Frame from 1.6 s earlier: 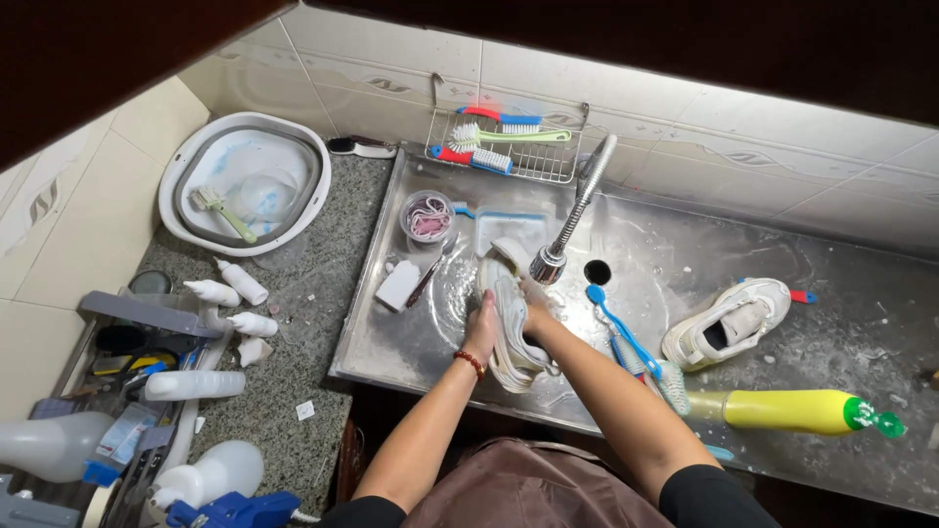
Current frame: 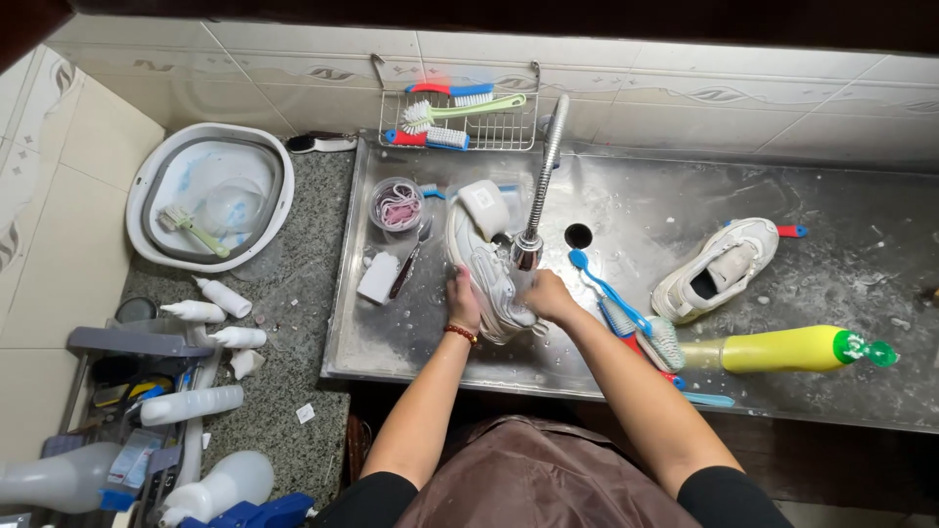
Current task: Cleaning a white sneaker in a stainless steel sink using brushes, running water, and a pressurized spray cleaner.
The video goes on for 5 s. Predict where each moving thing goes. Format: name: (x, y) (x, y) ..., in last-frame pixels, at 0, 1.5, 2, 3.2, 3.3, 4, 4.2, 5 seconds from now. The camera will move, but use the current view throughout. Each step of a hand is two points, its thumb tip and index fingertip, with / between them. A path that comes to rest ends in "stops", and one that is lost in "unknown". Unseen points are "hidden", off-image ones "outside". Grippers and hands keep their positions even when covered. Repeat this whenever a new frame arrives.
white sneaker: (484, 264) (481, 289) (472, 253) (471, 250) (475, 255) (482, 241) (490, 249) (547, 257)
left hand: (460, 268)/(474, 275) (461, 268)/(475, 280) (453, 241)/(463, 255) (456, 262)/(460, 261) (457, 259)/(463, 264) (465, 255)/(467, 248) (474, 256)/(480, 251) (515, 291)/(511, 277)
right hand: (521, 296)/(531, 281) (475, 286)/(475, 264) (472, 308)/(491, 300) (500, 312)/(503, 310) (496, 307)/(495, 302) (493, 312)/(496, 319) (506, 316)/(507, 325) (537, 287)/(549, 294)

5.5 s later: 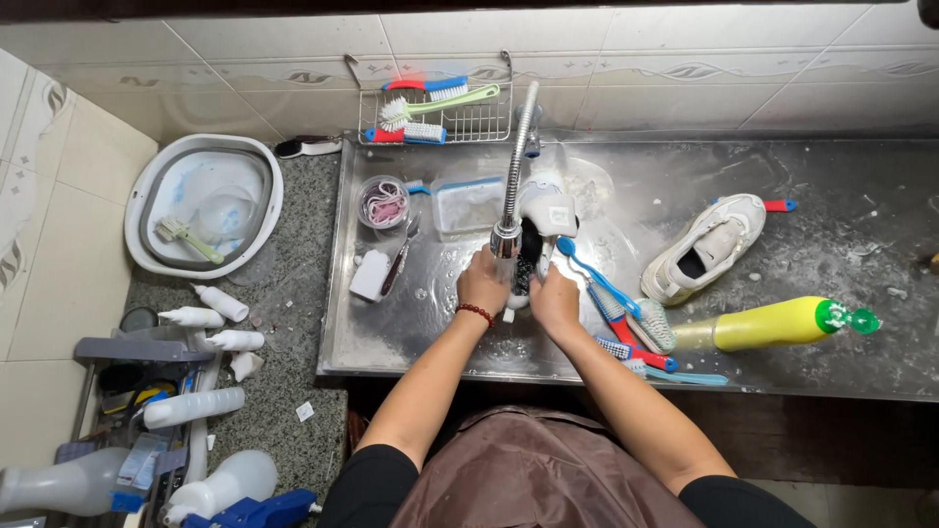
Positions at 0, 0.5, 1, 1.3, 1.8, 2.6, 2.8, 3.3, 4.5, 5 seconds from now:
white sneaker: (538, 239) (519, 262) (517, 284) (517, 288) (491, 279) (470, 279) (465, 274) (460, 275) (487, 231) (483, 280)
left hand: (509, 268)/(496, 263) (497, 278)/(494, 266) (497, 278)/(497, 274) (498, 264)/(497, 266) (464, 260)/(485, 257) (440, 259)/(462, 253) (438, 258)/(463, 254) (460, 279)/(455, 262) (487, 283)/(448, 204) (487, 320)/(431, 257)
right hand: (533, 277)/(545, 272) (526, 296)/(539, 281) (530, 299)/(540, 277) (534, 298)/(540, 282) (518, 292)/(512, 290) (504, 269)/(503, 275) (496, 270)/(491, 280) (514, 199)/(499, 163) (535, 272)/(544, 236) (552, 275)/(560, 229)

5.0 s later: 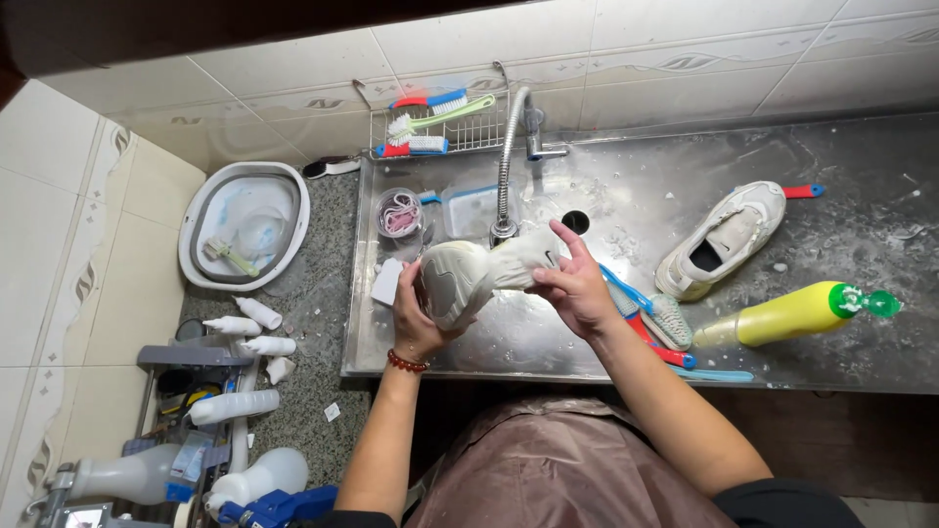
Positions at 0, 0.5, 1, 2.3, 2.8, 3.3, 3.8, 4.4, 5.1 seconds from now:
white sneaker: (472, 279) (467, 283) (478, 292) (478, 298) (483, 305) (500, 306) (518, 311) (515, 308) (502, 307)
left hand: (477, 317)/(420, 259) (478, 333)/(430, 265) (486, 340)/(442, 274) (458, 316)/(476, 295) (455, 309)/(488, 292) (469, 314)/(482, 307) (459, 308)/(458, 324) (485, 323)/(484, 322) (464, 371)/(459, 357)
right hand: (538, 271)/(549, 227) (539, 287)/(546, 238) (551, 293)/(560, 255) (532, 311)/(528, 279) (526, 323)/(523, 291) (541, 315)/(527, 298) (545, 313)/(537, 302) (538, 304)/(530, 295) (553, 311)/(548, 275)

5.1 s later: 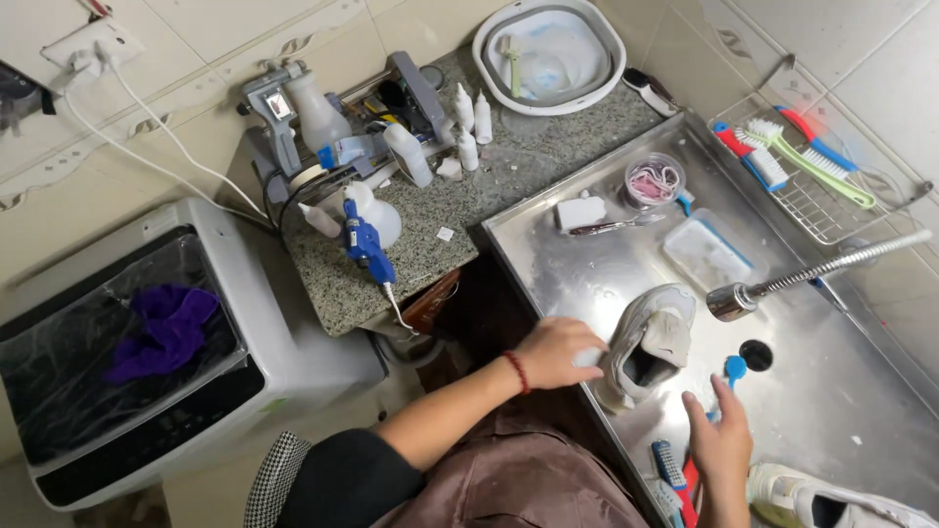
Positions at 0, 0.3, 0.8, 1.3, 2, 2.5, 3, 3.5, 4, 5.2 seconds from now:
white sneaker: (647, 345) (647, 345) (647, 345) (647, 345) (647, 345) (647, 345) (647, 345) (647, 345) (642, 321) (650, 327)
blue spray gun with white bottle: (368, 239) (368, 239) (361, 247) (417, 268) outside outside outside outside outside (658, 507)
left hand: (583, 359)/(593, 347) (392, 255)/(351, 253) (369, 252)/(366, 250) (414, 280)/(421, 276) (673, 527)/(681, 526) (588, 377)/(585, 380) (597, 356)/(598, 338) (623, 336)/(653, 312) (616, 307)/(648, 301) (634, 314)/(656, 308)
right hand: (688, 406)/(721, 381) (671, 387)/(681, 370) (549, 359)/(563, 339) (452, 345)/(473, 282) outside outside outside outside outside outside

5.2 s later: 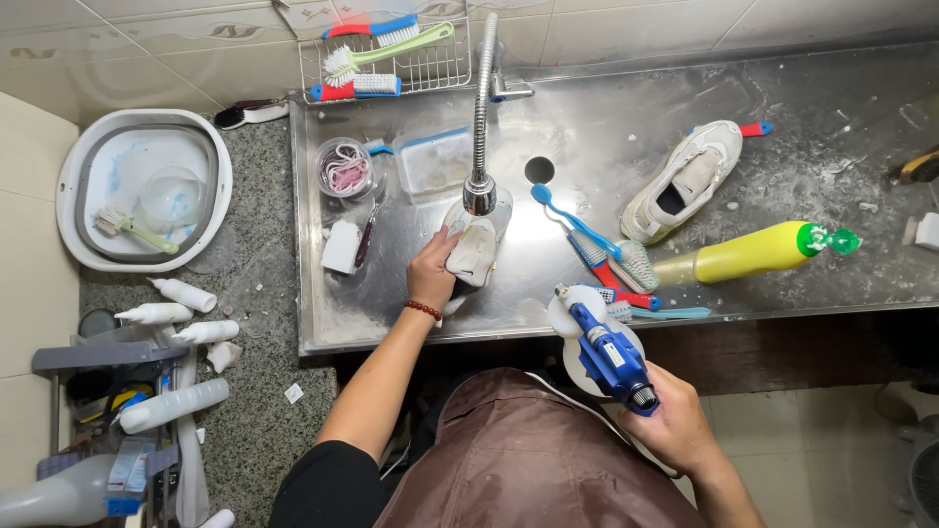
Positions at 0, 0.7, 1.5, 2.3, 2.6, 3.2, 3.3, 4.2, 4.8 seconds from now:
left hand: (457, 251)/(461, 231) (464, 253)/(467, 235) (469, 262)/(481, 244) (436, 249)/(428, 242) (473, 235)/(458, 244) (478, 248)/(471, 236) (477, 248)/(470, 236) (484, 257)/(475, 243) (492, 263)/(479, 247)

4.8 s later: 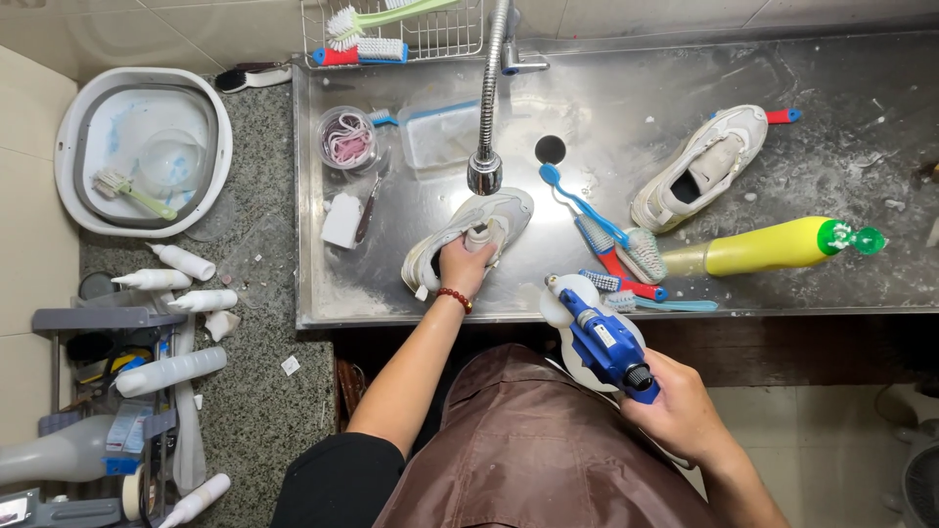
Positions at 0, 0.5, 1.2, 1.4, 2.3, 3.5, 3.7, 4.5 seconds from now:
left hand: (495, 244)/(483, 228) (496, 244)/(483, 229) (492, 245)/(480, 224) (493, 246)/(482, 228) (503, 255)/(485, 242) (475, 225)/(473, 215) stops

